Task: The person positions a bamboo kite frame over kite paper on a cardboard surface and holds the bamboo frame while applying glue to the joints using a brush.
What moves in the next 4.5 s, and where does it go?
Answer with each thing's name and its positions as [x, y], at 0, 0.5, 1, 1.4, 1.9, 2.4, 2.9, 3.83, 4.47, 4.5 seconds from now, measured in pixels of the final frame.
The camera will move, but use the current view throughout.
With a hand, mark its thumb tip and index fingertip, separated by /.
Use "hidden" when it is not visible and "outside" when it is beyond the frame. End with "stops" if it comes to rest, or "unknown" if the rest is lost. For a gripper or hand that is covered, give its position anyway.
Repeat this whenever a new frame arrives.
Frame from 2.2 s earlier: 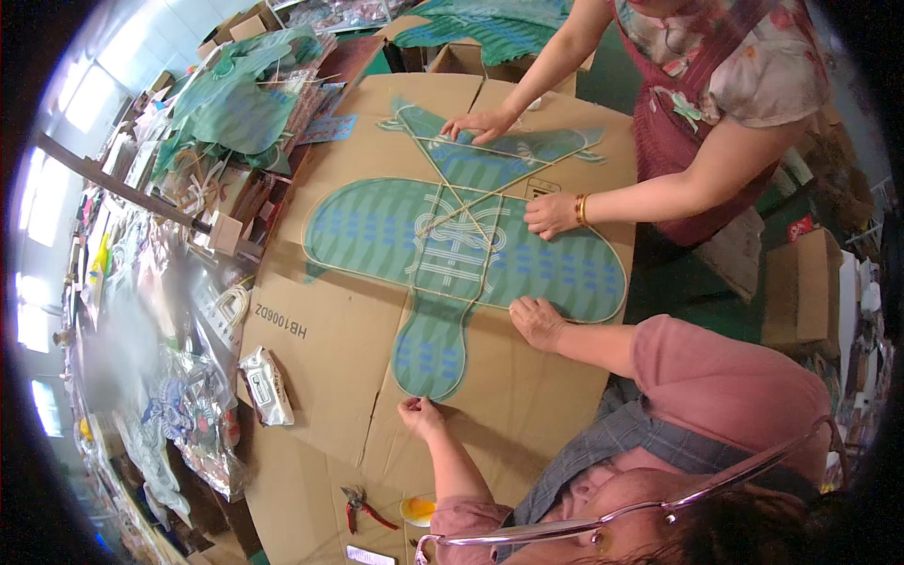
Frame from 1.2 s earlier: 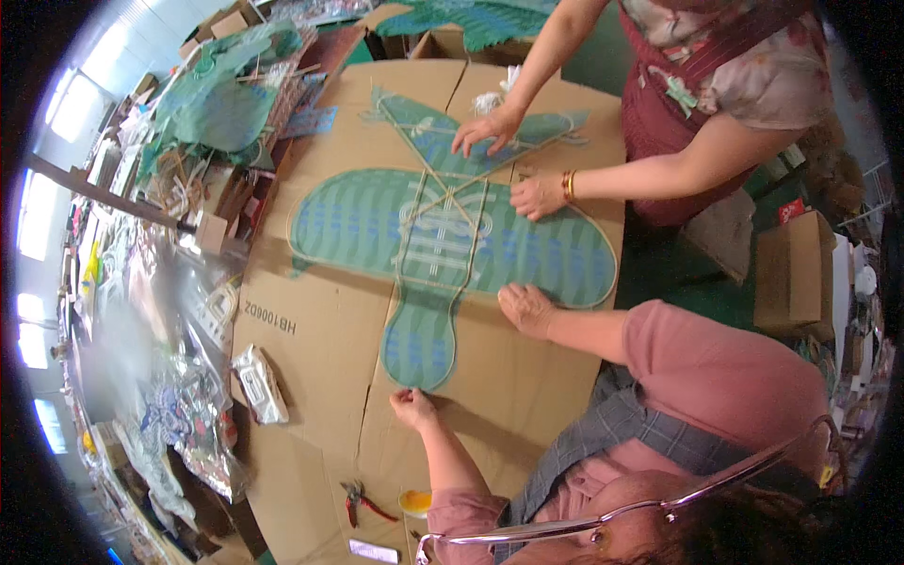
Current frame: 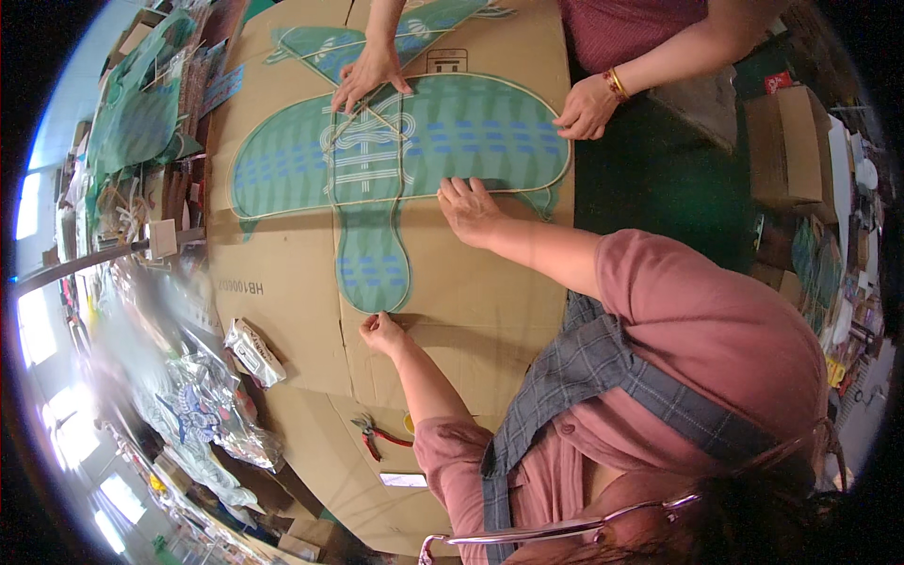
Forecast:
bamboo kite frame: [367, 153] [374, 150] [363, 165] [355, 170] [354, 167] [350, 183] stops
left hand: [380, 311]/[374, 316] [383, 309]/[375, 314] [389, 304]/[383, 311] [389, 306]/[383, 314] [392, 304]/[387, 310] [387, 310]/[384, 316] [387, 311]/[388, 310] [395, 313]/[397, 316] [464, 324]/[474, 331] [467, 322]/[476, 330]
right hand: [454, 212]/[445, 191] [444, 232]/[449, 188] [455, 229]/[454, 186] [461, 224]/[452, 181] [470, 220]/[453, 183] [473, 221]/[450, 189] [477, 215]/[456, 182] [469, 216]/[451, 183] [474, 209]/[457, 181] [476, 209]/[459, 181]

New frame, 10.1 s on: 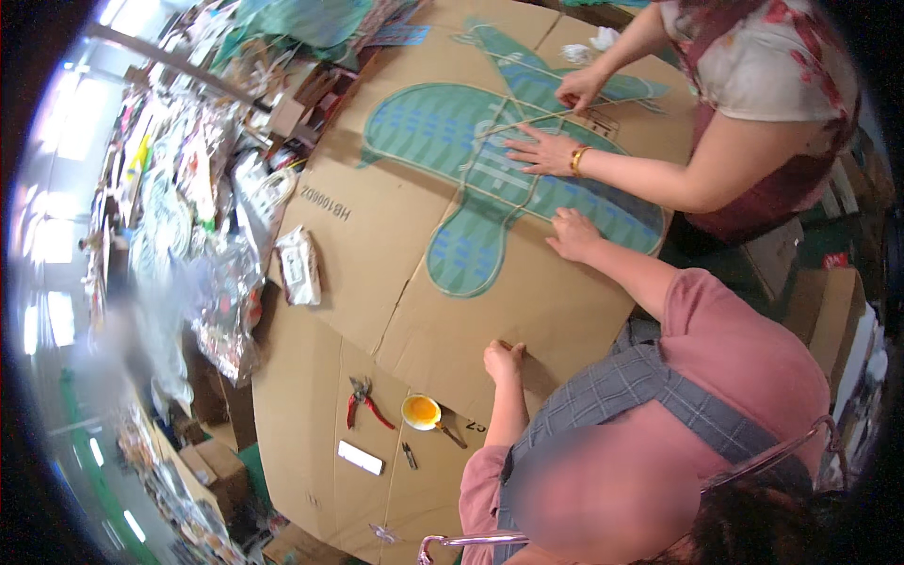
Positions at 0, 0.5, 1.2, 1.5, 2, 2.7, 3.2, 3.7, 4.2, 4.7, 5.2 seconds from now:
left hand: [522, 347]/[509, 352] [521, 346]/[505, 347] [498, 333]/[495, 335] [514, 369]/[514, 365] [606, 447]/[581, 445] [555, 467]/[543, 461] [538, 454]/[538, 451] [520, 436]/[521, 430] [566, 471]/[567, 469] [587, 480]/[592, 478] outside
right hand: [555, 241]/[560, 225] [561, 275]/[559, 249] [639, 352]/[648, 338] [734, 350]/[743, 341] [697, 403]/[697, 397] [660, 442]/[660, 438] [629, 433]/[630, 431] [623, 379]/[622, 374] [614, 413]/[614, 407] [638, 428]/[637, 423] [633, 441]/[632, 434]

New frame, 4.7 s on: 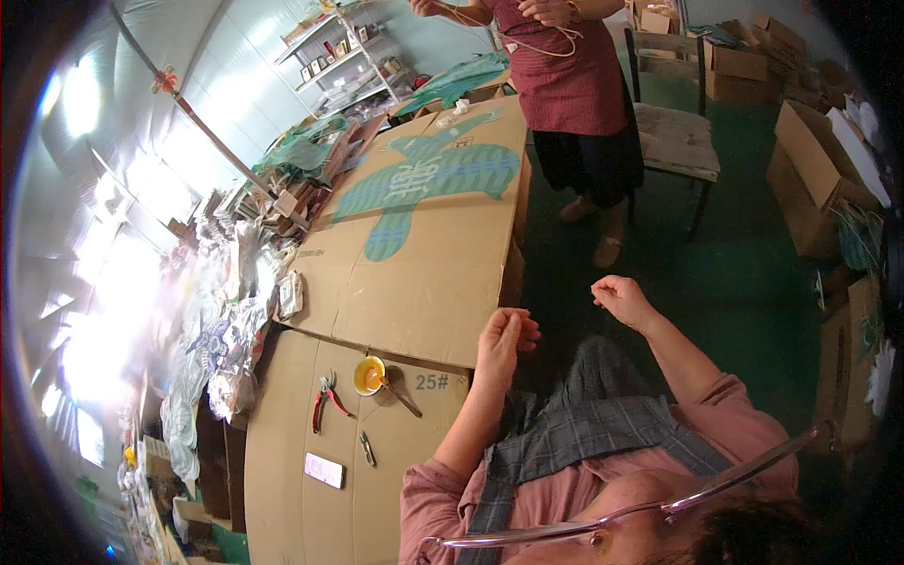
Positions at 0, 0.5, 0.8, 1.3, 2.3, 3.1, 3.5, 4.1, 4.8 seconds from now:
bamboo kite frame: [399, 167] [399, 167] [399, 167] [399, 167] [399, 167] [399, 167] [399, 167] [427, 211] [449, 231]
left hand: [516, 315]/[529, 318] [277, 445]/[365, 474] [262, 460]/[350, 484] [299, 467]/[370, 493] [289, 452]/[338, 475] [312, 394]/[338, 382] [390, 339]/[396, 328] [372, 336]/[387, 334] [340, 339]/[358, 335]
right hand: [598, 293]/[597, 292] [591, 295]/[591, 296] [594, 301]/[595, 304] [596, 304]/[596, 306] [595, 306]/[596, 308] [621, 267]/[599, 285] [622, 240]/[590, 248] [606, 243]/[580, 254] [615, 244]/[583, 254]

